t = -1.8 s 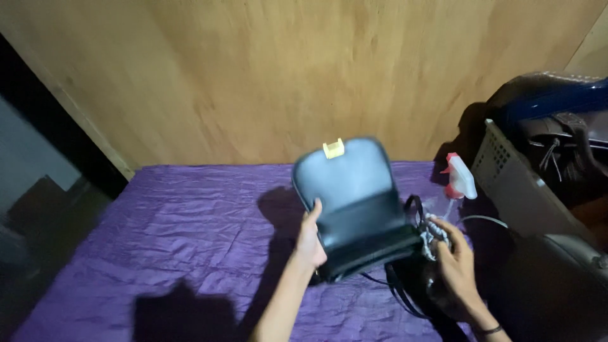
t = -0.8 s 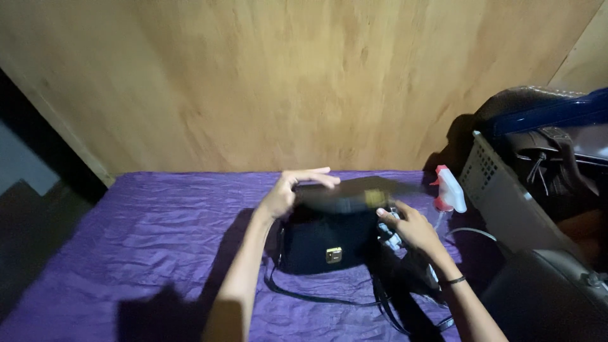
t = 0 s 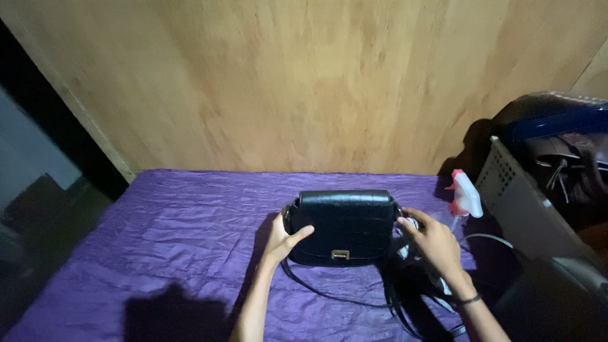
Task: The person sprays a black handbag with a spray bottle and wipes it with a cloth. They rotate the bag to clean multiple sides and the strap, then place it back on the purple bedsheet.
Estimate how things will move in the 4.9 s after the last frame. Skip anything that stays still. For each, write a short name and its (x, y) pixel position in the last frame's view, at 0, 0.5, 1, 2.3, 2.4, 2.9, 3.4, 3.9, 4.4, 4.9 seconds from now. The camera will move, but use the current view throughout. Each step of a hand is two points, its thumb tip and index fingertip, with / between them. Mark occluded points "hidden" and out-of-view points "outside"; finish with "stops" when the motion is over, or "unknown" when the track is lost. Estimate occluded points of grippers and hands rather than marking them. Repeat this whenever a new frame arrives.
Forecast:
black handbag: (342, 228) (338, 216) (337, 208) (338, 209) (338, 208) (343, 213) (344, 217) stops
blue and white checked cloth: (409, 243) (419, 282) (383, 284) (374, 275) (374, 273) (368, 280) (371, 284) (408, 280) (409, 284) (437, 242)
left hand: (312, 229)/(301, 205) (307, 209)/(296, 199) (286, 203)/(288, 201) (306, 228)/(329, 215) (301, 229)/(330, 216) (325, 263)/(334, 237) (330, 255)/(344, 232) (321, 238)/(297, 201) (320, 237)/(306, 214) (302, 219)/(300, 205)
right hand: (399, 220)/(403, 213) (353, 262)/(349, 231) (353, 254)/(359, 229) (345, 235)/(354, 243) (344, 237)/(352, 245) (349, 248)/(347, 249) (354, 259)/(360, 257) (354, 256)/(350, 240) (353, 264)/(348, 247) (474, 207)/(462, 207)

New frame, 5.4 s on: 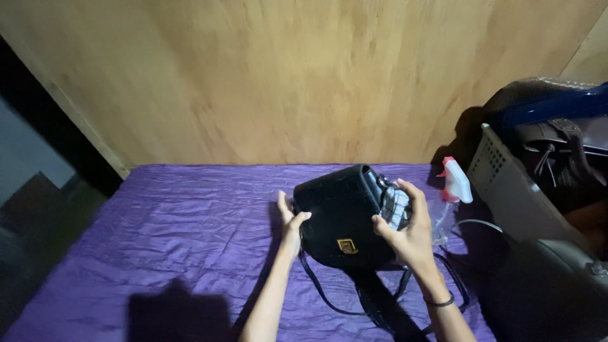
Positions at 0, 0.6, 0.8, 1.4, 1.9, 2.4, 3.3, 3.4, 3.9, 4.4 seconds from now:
black handbag: (345, 217) (326, 221) (321, 218) (315, 220) (330, 223) (325, 227) (344, 234) (346, 236) (334, 238) (336, 237)
blue and white checked cloth: (396, 207) (362, 223) (378, 228) (339, 204) (380, 221) (350, 232) (377, 244) (382, 240) (352, 202) (332, 202)
left hand: (309, 209)/(288, 189) (288, 165)/(301, 167) (277, 168)/(294, 169) (292, 173)/(306, 173) (298, 174)/(307, 175) (305, 180)/(312, 178) (328, 183)/(344, 184) (328, 184)/(345, 186) (314, 185)/(327, 185) (305, 185)/(317, 183)
right hand: (374, 219)/(399, 181) (368, 238)/(361, 216) (385, 236)/(382, 216) (333, 223)/(324, 198) (385, 221)/(386, 194) (346, 239)/(345, 213) (374, 252)/(369, 225) (381, 244)/(379, 212) (338, 201)/(336, 178) (325, 193)/(333, 178)

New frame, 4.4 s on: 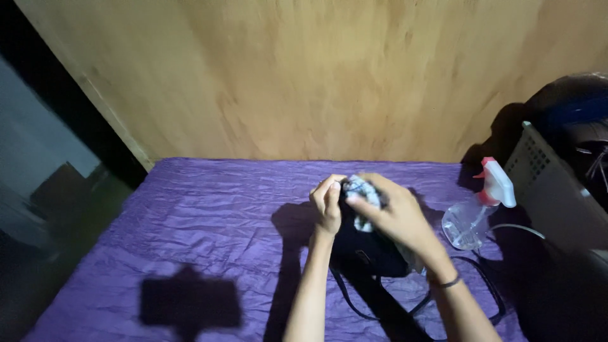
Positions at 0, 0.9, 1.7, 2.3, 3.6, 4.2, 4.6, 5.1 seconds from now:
black handbag: (365, 237) (346, 232) (353, 217) (343, 191) (349, 238) (355, 220) (351, 220) (345, 224)
blue and white checked cloth: (363, 201) (369, 210) (382, 221) (394, 209) (383, 226) (401, 219) (391, 207) (383, 216)
left hand: (333, 182)/(345, 181) (341, 180)/(342, 176) (325, 168)/(333, 172) (287, 163)/(295, 165) (343, 252)/(327, 197) (336, 245)/(324, 199) (336, 243)/(323, 200) (331, 243)/(321, 199)
right hand: (356, 192)/(364, 177) (362, 218)/(361, 194) (390, 224)/(393, 199) (393, 210)/(400, 187) (326, 228)/(317, 205) (393, 222)/(393, 194) (376, 219)/(373, 192) (331, 224)/(326, 195)

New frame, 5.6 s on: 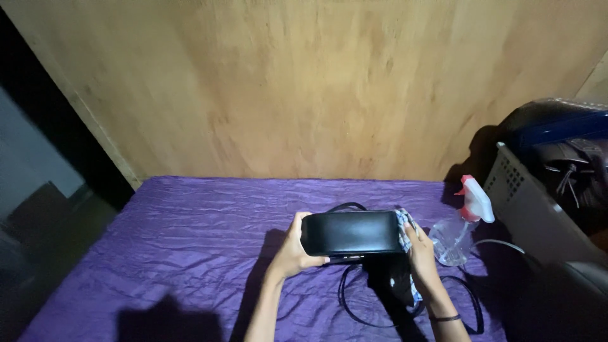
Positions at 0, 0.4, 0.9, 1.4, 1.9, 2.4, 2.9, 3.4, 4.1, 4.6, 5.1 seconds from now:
black handbag: (351, 237) (348, 232) (351, 232) (381, 245) (376, 231) (358, 255) (351, 252) (345, 256) (342, 249) (351, 251) (351, 254)
blue and white checked cloth: (406, 234) (389, 223) (404, 233) (415, 283) (444, 221) (393, 236) (407, 226) (374, 231) (366, 223) (413, 224) (390, 255)
left hand: (329, 260)/(315, 218) (327, 256)/(314, 216) (329, 255)/(313, 217) (359, 271)/(362, 235) (341, 269)/(342, 229) (364, 193)/(359, 203) (333, 189)/(332, 204) (343, 190)/(345, 199) (328, 191)/(330, 196) (337, 196)/(337, 196) (345, 198)/(346, 196)
right hand: (407, 224)/(401, 219) (390, 223)/(392, 201) (402, 224)/(397, 217) (431, 215)/(401, 222) (419, 235)/(438, 202) (379, 257)/(394, 219) (396, 243)/(395, 212) (374, 260)/(363, 229) (362, 238)/(355, 213) (406, 227)/(400, 211) (392, 278)/(379, 250)

